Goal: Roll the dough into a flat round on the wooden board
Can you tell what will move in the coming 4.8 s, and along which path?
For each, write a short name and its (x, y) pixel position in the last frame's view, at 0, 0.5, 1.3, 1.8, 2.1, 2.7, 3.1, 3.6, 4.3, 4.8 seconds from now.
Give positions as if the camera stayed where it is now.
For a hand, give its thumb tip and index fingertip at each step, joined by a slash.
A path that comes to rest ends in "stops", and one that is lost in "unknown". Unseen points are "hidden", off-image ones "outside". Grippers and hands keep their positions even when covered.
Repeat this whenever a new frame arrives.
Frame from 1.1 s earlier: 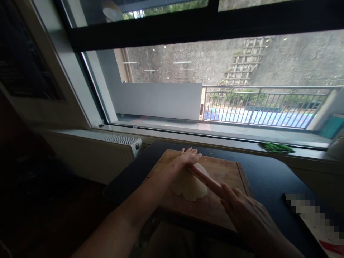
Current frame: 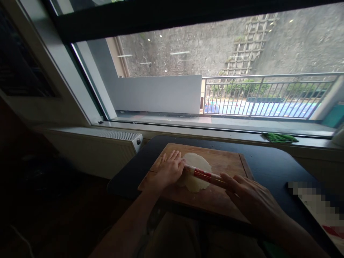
wooden rolling pin with red and white label: (200, 174) (200, 175) (198, 176) (199, 174) (200, 184) (198, 192) (200, 179) (196, 181) (194, 179) (195, 190)
left hand: (184, 161)/(182, 154) (181, 169)/(179, 159) (183, 187)/(181, 170) (182, 167)/(179, 158) (180, 182)/(181, 172) (176, 190)/(177, 175) (185, 157)/(182, 152) (184, 160)/(182, 154) (182, 158)/(180, 153) (177, 196)/(178, 179)
right hand: (230, 190)/(219, 176) (232, 182)/(220, 170) (229, 169)/(220, 164) (229, 174)/(219, 167) (236, 188)/(222, 179) (229, 202)/(219, 188) (219, 188)/(212, 183) (219, 189)/(214, 178) (215, 179)/(213, 170) (214, 186)/(210, 174)

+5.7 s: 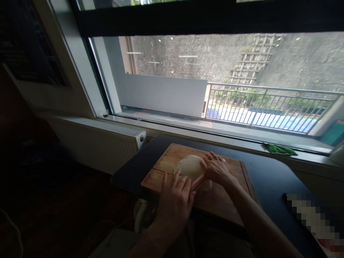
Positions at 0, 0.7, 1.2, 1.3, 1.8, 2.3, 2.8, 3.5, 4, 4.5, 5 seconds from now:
wooden rolling pin with red and white label: (198, 183) (199, 185) (206, 191) (207, 192) (199, 180) (198, 181) (212, 191) (209, 194) (201, 186) (195, 181) (199, 188)
left hand: (194, 191)/(194, 181) (194, 193)/(195, 182) (196, 208)/(204, 190) (198, 211)/(207, 192) (194, 205)/(196, 185) (195, 208)/(197, 189) (213, 229)/(217, 203) (204, 224)/(213, 207) (191, 204)/(195, 188) (182, 181)/(185, 176) (186, 189)/(188, 182)
right hand: (202, 161)/(203, 161) (205, 166)/(204, 165) (212, 172)/(210, 164) (215, 174)/(212, 166) (189, 159)/(191, 150) (185, 153)/(187, 147) (213, 165)/(210, 160) (216, 168)/(215, 163) (199, 163)/(201, 158) (199, 158)/(201, 158) (206, 181)/(208, 171)

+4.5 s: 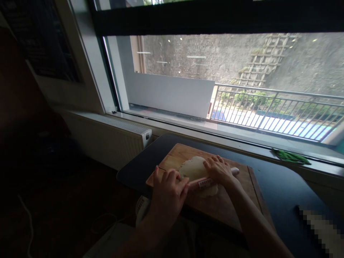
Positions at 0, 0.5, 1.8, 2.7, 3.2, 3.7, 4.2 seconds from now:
wooden rolling pin with red and white label: (200, 184) (204, 192) (199, 199) (197, 184) (201, 186) (204, 185) (199, 194)
left hand: (187, 184)/(190, 178) (191, 191)/(193, 184) (177, 189)/(179, 192) (181, 161)/(185, 157) (190, 160)/(194, 158) (200, 156)/(197, 152) (186, 176)/(186, 167)
right hand: (205, 160)/(206, 161) (211, 185)/(214, 174) (202, 203)/(204, 182) (224, 215)/(216, 191) (227, 224)/(218, 197) (228, 209)/(220, 193) (229, 217)/(221, 199)

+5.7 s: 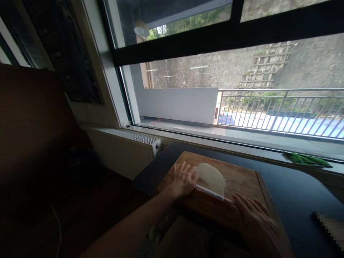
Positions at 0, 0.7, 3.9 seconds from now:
wooden rolling pin with red and white label: (207, 193) (204, 194) (212, 184)
left hand: (198, 174)/(195, 167) (193, 167)/(192, 163) (203, 157)/(205, 159)
right hand: (235, 209)/(230, 199) (233, 221)/(221, 204) (239, 219)/(239, 203)

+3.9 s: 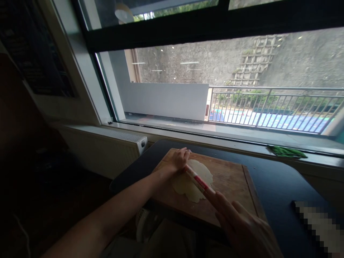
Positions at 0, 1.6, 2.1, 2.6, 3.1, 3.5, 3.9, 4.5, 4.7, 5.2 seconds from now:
wooden rolling pin with red and white label: (199, 182) (189, 188) (194, 191) (182, 189) (183, 185) (180, 175) (179, 174) (178, 179) (172, 173) (180, 181)
right hand: (225, 218)/(225, 202) (192, 235)/(183, 221) (185, 238)/(182, 212) (224, 205)/(217, 191) (209, 161)/(198, 160) (211, 167)/(202, 163) (191, 159)/(192, 157) (203, 164)/(200, 161) (188, 157)/(189, 152) (210, 173)/(205, 166)

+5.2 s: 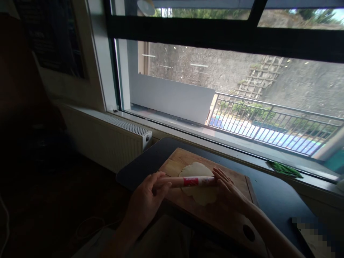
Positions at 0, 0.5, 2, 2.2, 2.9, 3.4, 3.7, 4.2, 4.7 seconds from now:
left hand: (167, 184)/(165, 175) (164, 183)/(163, 175) (167, 183)/(163, 175) (168, 180)/(165, 172) (171, 180)/(167, 172) (173, 179)/(169, 170) (174, 177)/(171, 169) (175, 173)/(174, 167) (177, 169)/(178, 163)
right hand: (217, 178)/(211, 170) (210, 169)/(205, 164) (215, 176)/(211, 170) (213, 169)/(209, 167) (215, 177)/(212, 175) (215, 178)/(210, 172) (212, 170)/(208, 170) (215, 188)/(214, 178) (215, 176)/(212, 173)

